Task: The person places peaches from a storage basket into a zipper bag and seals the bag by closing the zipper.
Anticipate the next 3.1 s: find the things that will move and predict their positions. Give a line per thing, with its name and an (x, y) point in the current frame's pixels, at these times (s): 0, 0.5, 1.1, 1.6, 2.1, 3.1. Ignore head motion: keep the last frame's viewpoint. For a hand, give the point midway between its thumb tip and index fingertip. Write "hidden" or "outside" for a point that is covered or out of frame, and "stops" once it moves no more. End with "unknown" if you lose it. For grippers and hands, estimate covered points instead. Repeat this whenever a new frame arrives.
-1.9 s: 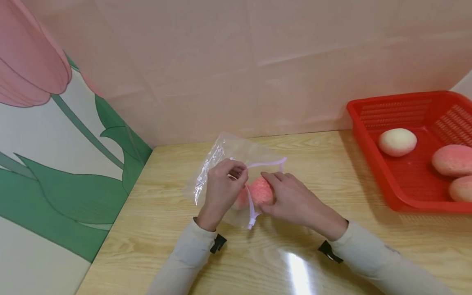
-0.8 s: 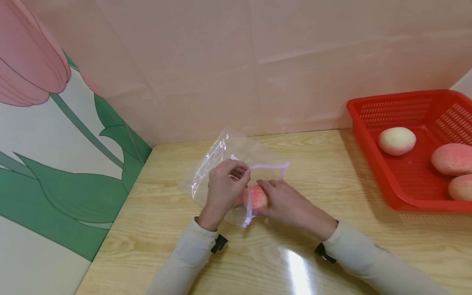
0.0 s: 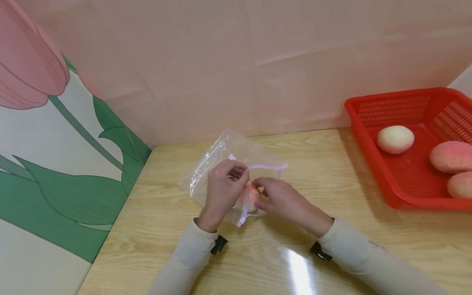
pink and cream peach: (249, 197) (245, 197) (239, 193) stops
left hand: (255, 171) (249, 167) (248, 165) stops
right hand: (263, 195) (269, 206) (261, 205) (263, 204) (276, 185) unknown

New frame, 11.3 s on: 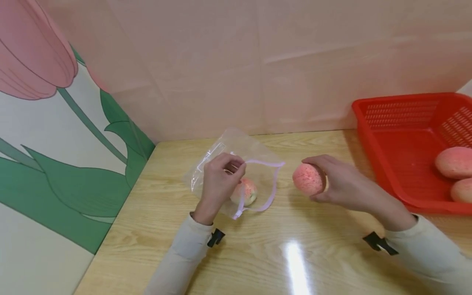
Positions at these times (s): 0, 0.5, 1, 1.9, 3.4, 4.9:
pink and cream peach: (308, 179) (281, 193) (272, 200) (267, 198) (257, 196) (248, 191)
left hand: (253, 165) (254, 166) (256, 168) (259, 169) (261, 170) (256, 167)
right hand: (315, 182) (289, 195) (280, 201) (276, 197) (264, 196) (264, 206)

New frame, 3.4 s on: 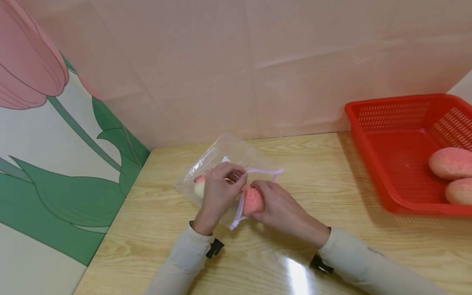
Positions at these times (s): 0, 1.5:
pink and cream peach: (252, 201) (243, 196)
right hand: (259, 200) (259, 211)

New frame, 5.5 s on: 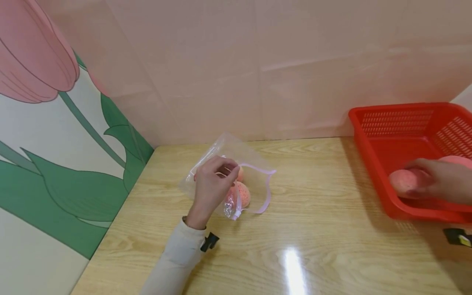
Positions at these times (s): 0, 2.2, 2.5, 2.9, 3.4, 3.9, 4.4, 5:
pink and cream peach: (408, 182) hidden hidden (412, 161) (409, 159) (405, 159) (401, 159) (392, 159)

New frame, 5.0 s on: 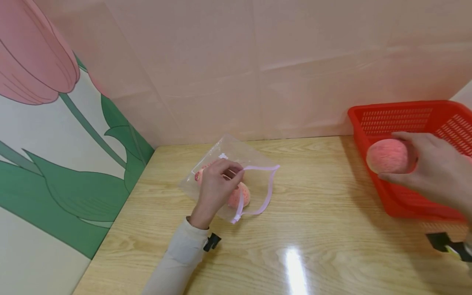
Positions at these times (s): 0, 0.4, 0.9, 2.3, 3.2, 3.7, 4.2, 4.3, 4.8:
pink and cream peach: (390, 157) (385, 159) (369, 163) (323, 183) (276, 193) (267, 197) (261, 197) stops
right hand: (396, 159) (392, 162) (372, 166) (329, 186) (282, 196) (273, 199) stops

